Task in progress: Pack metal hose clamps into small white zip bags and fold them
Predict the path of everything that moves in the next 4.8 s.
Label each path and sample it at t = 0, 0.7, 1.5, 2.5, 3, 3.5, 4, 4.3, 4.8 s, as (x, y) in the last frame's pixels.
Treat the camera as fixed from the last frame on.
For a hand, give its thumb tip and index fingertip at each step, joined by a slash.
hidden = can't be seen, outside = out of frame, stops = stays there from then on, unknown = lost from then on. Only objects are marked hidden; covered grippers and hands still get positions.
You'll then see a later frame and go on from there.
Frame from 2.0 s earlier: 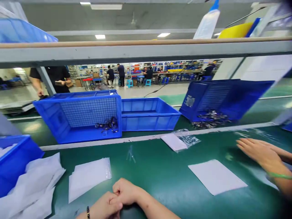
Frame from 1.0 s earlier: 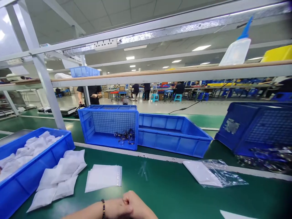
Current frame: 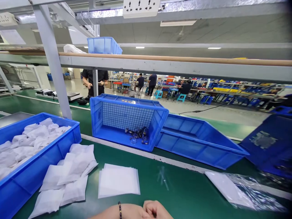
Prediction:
right hand: (143, 216)/(156, 216) (157, 195)/(152, 201) (152, 190)/(152, 195) (161, 194)/(158, 195) (160, 194)/(156, 191) (160, 193)/(157, 191) (157, 194)/(156, 191) (155, 192)/(154, 190) (155, 192)/(155, 191)

